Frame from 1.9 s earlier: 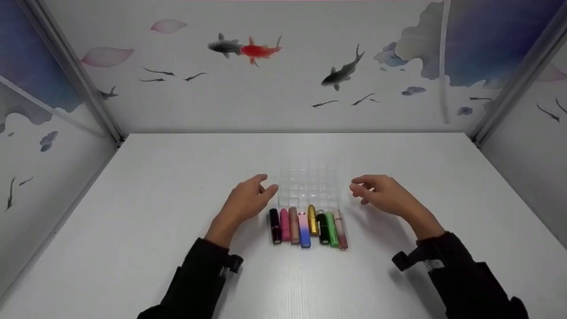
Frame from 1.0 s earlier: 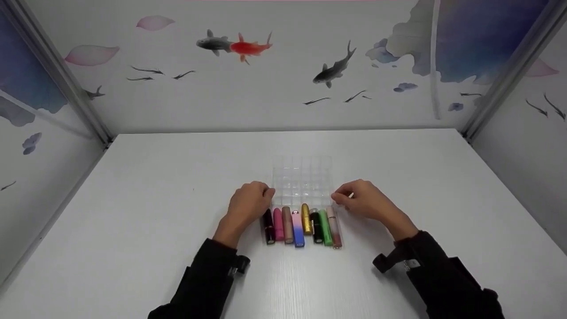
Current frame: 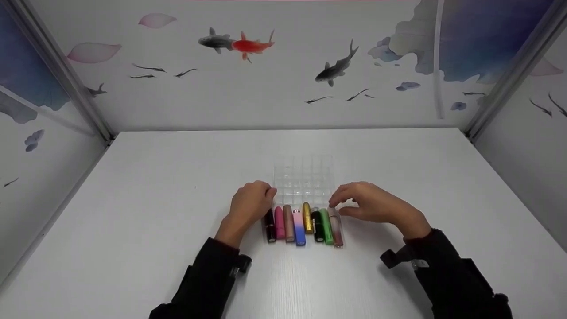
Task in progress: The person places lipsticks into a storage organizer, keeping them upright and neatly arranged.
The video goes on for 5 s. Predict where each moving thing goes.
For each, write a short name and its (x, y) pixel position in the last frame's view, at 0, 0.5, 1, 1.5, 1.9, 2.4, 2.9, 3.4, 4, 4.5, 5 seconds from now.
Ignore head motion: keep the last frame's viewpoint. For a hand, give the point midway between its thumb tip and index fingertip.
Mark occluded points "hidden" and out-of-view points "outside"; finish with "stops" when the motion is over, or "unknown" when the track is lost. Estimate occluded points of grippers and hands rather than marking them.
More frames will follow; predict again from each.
pale pink gradient lip gloss tube: (336, 227) (336, 227) (338, 229) (341, 230) (344, 230) (340, 216) (332, 187) (323, 178) (315, 170) stops
left hand: (279, 193) (279, 193) (279, 193) (279, 193) (279, 193) (279, 193) (279, 186) (309, 182) (305, 177) (303, 174) (308, 184)
right hand: (338, 212) (338, 216) (341, 219) (347, 221) (352, 220) (352, 208) (348, 189) (340, 181) (331, 172) stops

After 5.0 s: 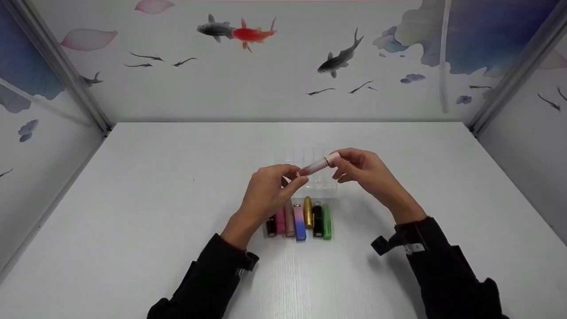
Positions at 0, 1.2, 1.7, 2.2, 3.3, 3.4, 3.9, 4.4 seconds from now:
pale pink gradient lip gloss tube: (319, 165) (328, 188) (330, 181) (333, 160) stops
left hand: (310, 178) (337, 217) (321, 202) (287, 183) (278, 187) stops
right hand: (335, 162) (326, 172) (332, 164) (339, 150) (337, 152) (337, 152) (336, 152) (335, 157)

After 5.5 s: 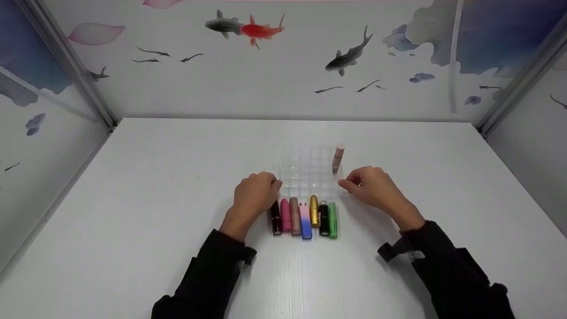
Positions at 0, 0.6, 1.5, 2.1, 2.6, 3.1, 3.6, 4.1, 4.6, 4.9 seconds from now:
black lipstick with gold band: (276, 218) (276, 218) (276, 218) (276, 218) (273, 217) (284, 208) (306, 196) (311, 162) (315, 165) (318, 168)
left hand: (284, 185) (284, 185) (279, 199) (279, 203) (279, 202) (289, 194) (300, 184) (299, 163) (303, 165) (306, 166)
right hand: (346, 187) (344, 190) (346, 191) (345, 191) (345, 191) (346, 190) (346, 190) (346, 188) (333, 170) (331, 175)

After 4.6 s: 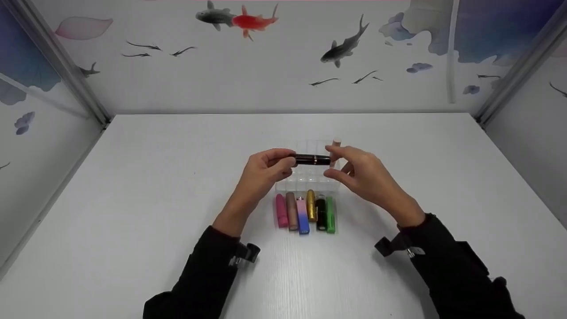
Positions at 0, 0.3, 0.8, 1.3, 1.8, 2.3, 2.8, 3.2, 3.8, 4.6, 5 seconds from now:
black lipstick with gold band: (311, 159) (314, 162) (310, 163) (306, 170) (305, 172) (303, 172) (303, 172) (301, 170) (295, 165) (284, 146) (282, 149)
left hand: (299, 160) (302, 160) (302, 161) (306, 163) (308, 162) (308, 160) (309, 159) (307, 159) (303, 157) (292, 141) (288, 143)
right hand: (329, 164) (328, 169) (323, 175) (315, 190) (314, 195) (312, 197) (311, 198) (326, 186) (338, 185) stops

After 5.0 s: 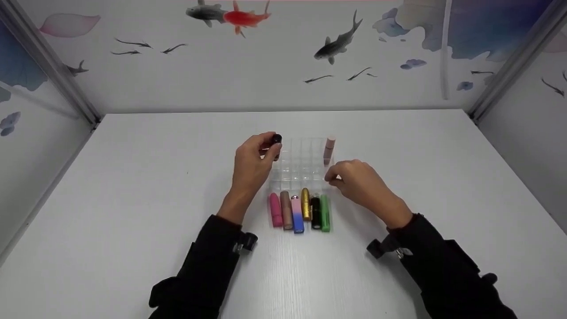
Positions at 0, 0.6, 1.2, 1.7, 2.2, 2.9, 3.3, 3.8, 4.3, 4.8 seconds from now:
left hand: (282, 141) (282, 147) (279, 151) (279, 153) (276, 168) (275, 182) stops
right hand: (332, 183) (332, 183) (333, 182) (333, 183) (333, 183) (332, 183) (333, 183) (333, 183) (332, 199) (333, 202)

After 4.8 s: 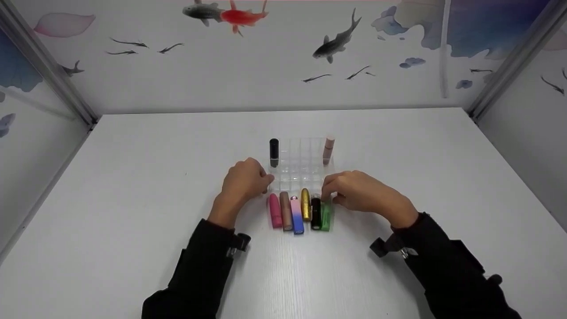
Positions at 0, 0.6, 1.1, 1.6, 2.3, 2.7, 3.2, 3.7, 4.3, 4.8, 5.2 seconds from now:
green lipstick tube: (326, 214) (331, 214) (333, 212) (330, 210) (319, 194) (310, 177) (311, 172) stops
left hand: (274, 183) (274, 184) (275, 183) (275, 184) (274, 183) (274, 181) (275, 179) (274, 179) (301, 169) (304, 181) (302, 179)
right hand: (332, 203) (334, 203) (336, 202) (337, 202) (330, 194) (325, 178) (326, 175) stops

